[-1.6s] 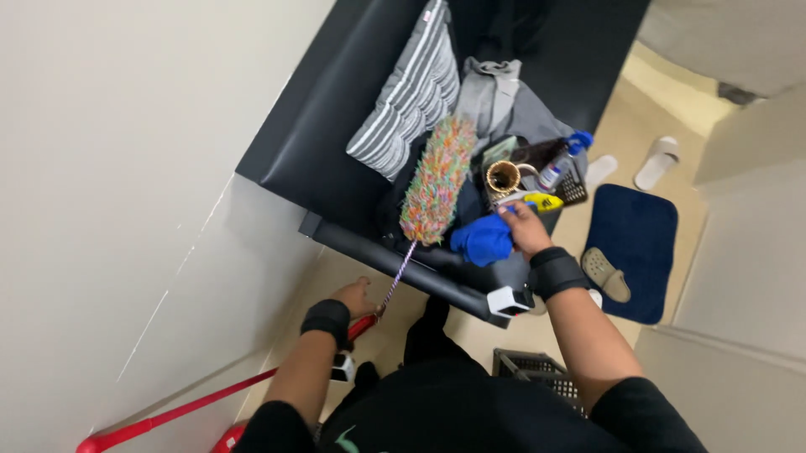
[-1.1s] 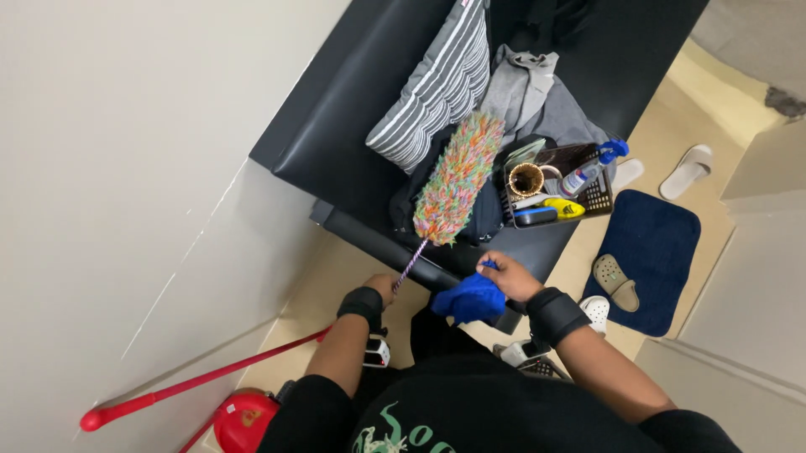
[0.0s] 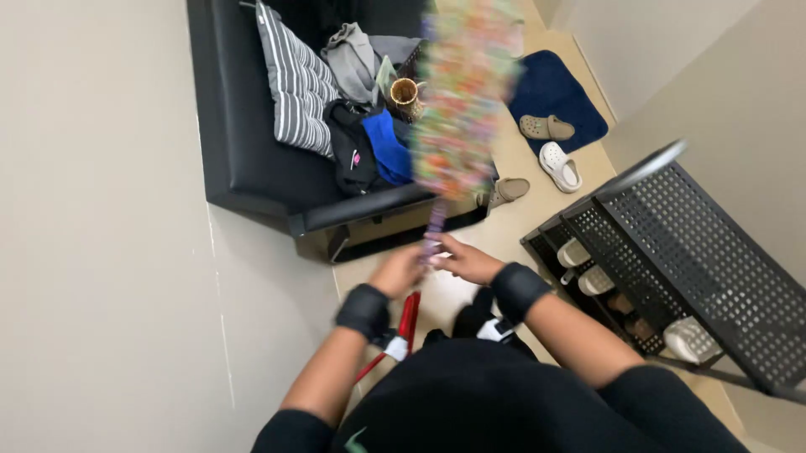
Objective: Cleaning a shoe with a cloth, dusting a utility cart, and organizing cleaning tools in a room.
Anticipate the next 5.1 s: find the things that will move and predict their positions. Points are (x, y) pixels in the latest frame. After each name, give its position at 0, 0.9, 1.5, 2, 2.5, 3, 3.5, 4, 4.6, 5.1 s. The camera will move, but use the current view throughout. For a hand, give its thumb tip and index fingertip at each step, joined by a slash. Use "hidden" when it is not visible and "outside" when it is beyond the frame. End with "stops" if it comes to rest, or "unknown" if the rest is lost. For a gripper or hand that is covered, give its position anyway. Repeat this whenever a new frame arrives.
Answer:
blue cloth: (388, 146) (388, 146) (404, 134) (400, 121) (383, 109) (599, 104) stops
multicolored feather duster: (458, 126) (616, 278) (581, 192) (630, 108) (563, 180) (579, 202) (802, 268) (773, 248) outside (773, 355)
gray perforated shoe rack cart: (686, 271) (686, 271) (686, 271) (686, 271) (686, 271) (686, 271) (677, 211) (665, 200) (689, 195) (702, 208)
left hand: (422, 270)/(428, 260) (420, 190)/(404, 177) (394, 156)/(388, 140) (377, 138)/(366, 126) (364, 128)/(358, 109) (517, 111)/(526, 96) (632, 162)/(651, 144) (610, 139)/(631, 103) (627, 147)/(666, 109) (644, 150)/(669, 119)
right hand: (433, 259)/(426, 238) (622, 406)/(621, 389) (586, 279)/(591, 263) (586, 198)/(586, 190) (544, 230)/(542, 222) (563, 297)/(564, 276) (672, 371)/(688, 369) (649, 339)/(654, 340) (699, 350)/(701, 356) (658, 387)/(651, 389)

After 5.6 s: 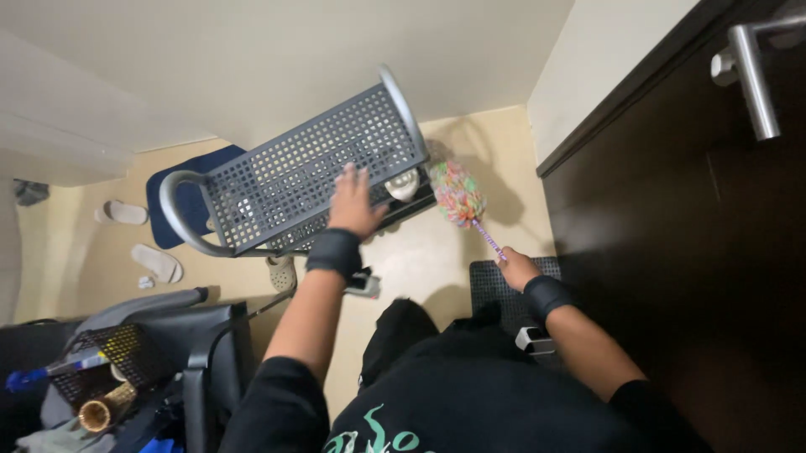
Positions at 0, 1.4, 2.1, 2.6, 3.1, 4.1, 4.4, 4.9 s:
multicolored feather duster: (460, 198) (438, 200) (424, 175) (432, 213) (438, 258) (362, 202) (272, 193) (383, 214)
gray perforated shoe rack cart: (312, 174) (313, 231) (311, 223) (283, 250) (281, 280) (277, 278) (276, 278) (267, 288)
left hand: (388, 207)/(361, 168) (428, 189)/(405, 149) (416, 185)/(399, 160) (392, 258)/(379, 237) (371, 347)/(360, 335) (385, 320)/(358, 320) (385, 321)/(360, 323) (379, 328)/(351, 326)
right hand: (499, 258)/(502, 257) (472, 237)/(472, 241) (485, 200)/(479, 195) (491, 220)/(486, 217) (484, 263)/(484, 264) (407, 210)/(415, 214) (343, 213)/(337, 208) (430, 230)/(430, 228)

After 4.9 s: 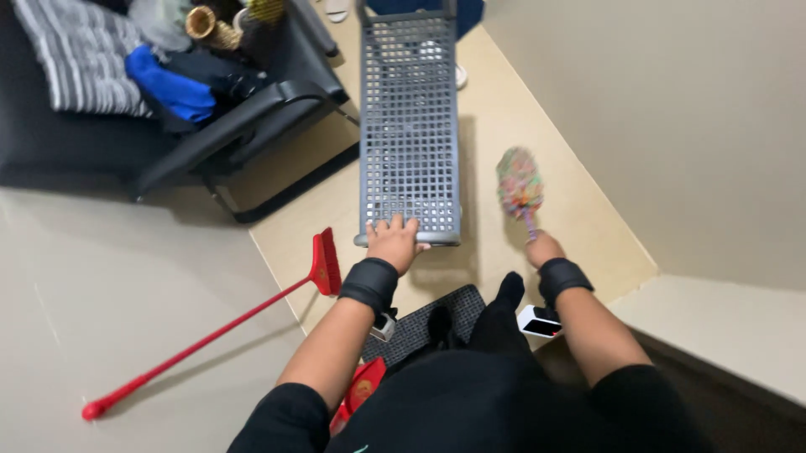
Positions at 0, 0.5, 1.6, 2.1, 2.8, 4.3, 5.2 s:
multicolored feather duster: (520, 187) (487, 243) (503, 234) (505, 220) (478, 263) (387, 133) (388, 126)
gray perforated shoe rack cart: (409, 126) (407, 132) (365, 158) (382, 175) (392, 174) (409, 161) (409, 161)
left hand: (429, 249)/(415, 221) (428, 254)/(412, 227) (351, 282)/(337, 262) (377, 296)/(363, 276) (387, 287)/(376, 265) (270, 387)/(258, 391) (204, 346)/(213, 349)
right hand: (530, 240)/(530, 239) (498, 275)/(500, 286) (517, 278)/(520, 280) (519, 259)/(519, 256) (507, 291)/(505, 288) (475, 222)/(475, 210) (506, 320)/(516, 327)

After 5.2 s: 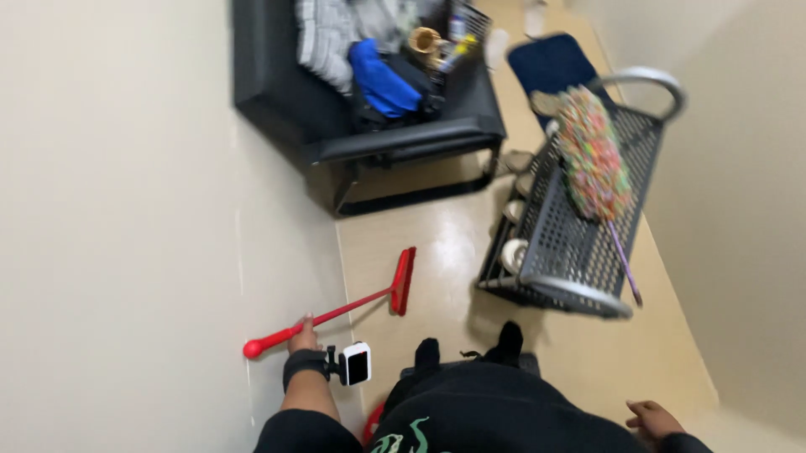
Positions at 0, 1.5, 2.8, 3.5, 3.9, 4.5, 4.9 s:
red broom: (338, 312) (756, 376) outside outside outside outside outside
left hand: (311, 313)/(312, 318) (785, 393)/(747, 381) outside outside outside outside outside
right hand: (628, 396)/(631, 407) (749, 388)/(723, 379) outside outside/(805, 326) (776, 207)/(764, 220) outside/(798, 204) outside

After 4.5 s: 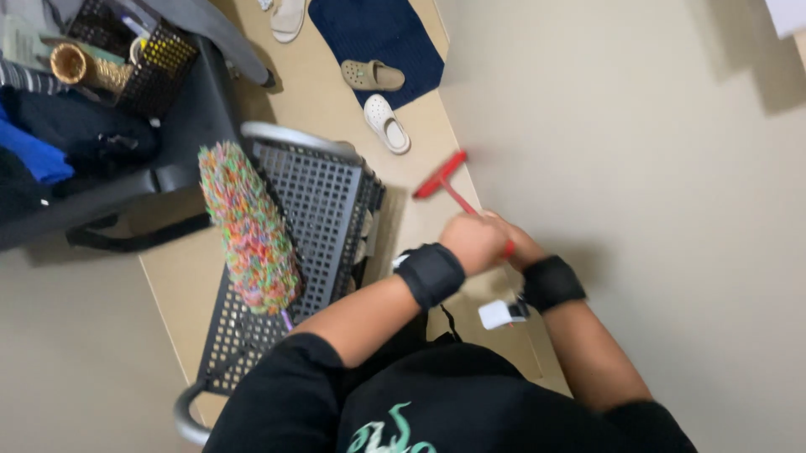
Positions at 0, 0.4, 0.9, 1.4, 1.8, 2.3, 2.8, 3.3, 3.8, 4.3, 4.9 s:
red broom: (466, 206) (584, 335) (543, 315) (459, 175) (487, 209) (574, 354) (494, 370) (424, 390) (392, 420) outside (105, 407)
left hand: (498, 252)/(490, 244) (583, 340)/(569, 329) (534, 316)/(526, 313) (490, 213)/(486, 208) (548, 252)/(545, 245) (564, 377)/(553, 363) (490, 413)/(482, 403) (426, 444)/(418, 441) (379, 448)/(374, 447) outside outside
right hand: (484, 224)/(475, 227) (567, 322)/(553, 336) (532, 310)/(518, 319) (492, 228)/(483, 234) (530, 248)/(522, 253) (550, 338)/(541, 352) (484, 359)/(485, 364) (413, 391)/(425, 386) (381, 391)/(402, 391) (241, 415)/(271, 424) (117, 402)/(131, 397)

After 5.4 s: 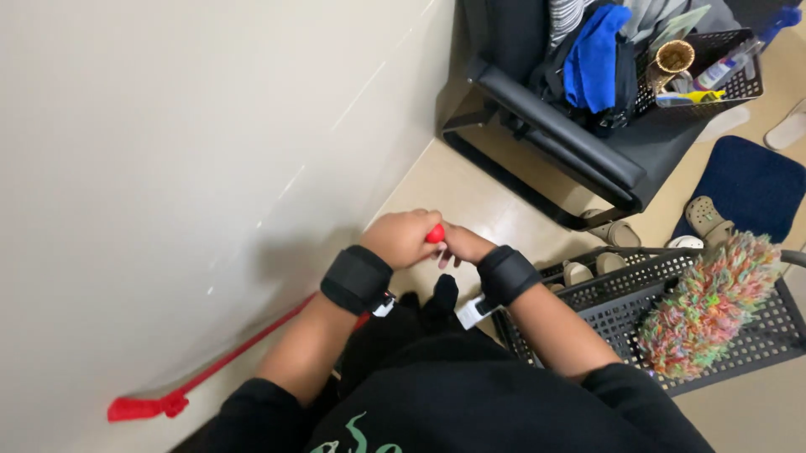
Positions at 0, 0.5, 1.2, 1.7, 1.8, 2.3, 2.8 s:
red broom: (435, 235) (412, 219) (380, 173) (383, 168) (381, 166) (388, 163) (388, 166)
left hand: (442, 249)/(431, 233) (394, 202)/(393, 191) (362, 147)/(363, 126) (353, 126)/(360, 96) (353, 124)/(359, 89) (357, 121)/(360, 88) (347, 117)/(347, 112)
right hand: (434, 226)/(426, 237) (407, 193)/(399, 206) (439, 262)/(439, 263) (443, 316)/(447, 315) (446, 320)/(450, 322) (454, 358)/(454, 360) (451, 402)/(449, 404)

